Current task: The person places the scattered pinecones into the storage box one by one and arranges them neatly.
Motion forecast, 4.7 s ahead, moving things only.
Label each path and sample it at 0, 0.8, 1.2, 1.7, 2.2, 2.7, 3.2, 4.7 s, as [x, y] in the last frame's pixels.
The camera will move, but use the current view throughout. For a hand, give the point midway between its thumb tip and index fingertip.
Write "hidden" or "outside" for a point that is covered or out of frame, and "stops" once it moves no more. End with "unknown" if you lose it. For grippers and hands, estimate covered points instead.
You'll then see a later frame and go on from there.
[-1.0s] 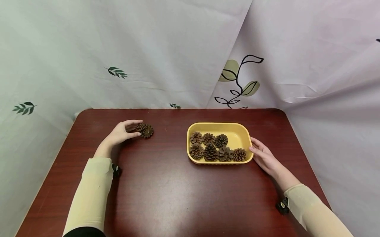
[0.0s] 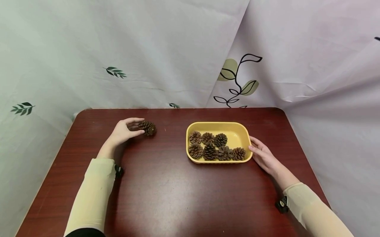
brown pinecone: [148, 128] [173, 121] [189, 119] [208, 121] [225, 126] [234, 132] [235, 134] [233, 139]
left hand: [140, 125] [167, 119] [184, 116] [206, 119] [225, 124] [236, 130] [237, 134] [235, 137]

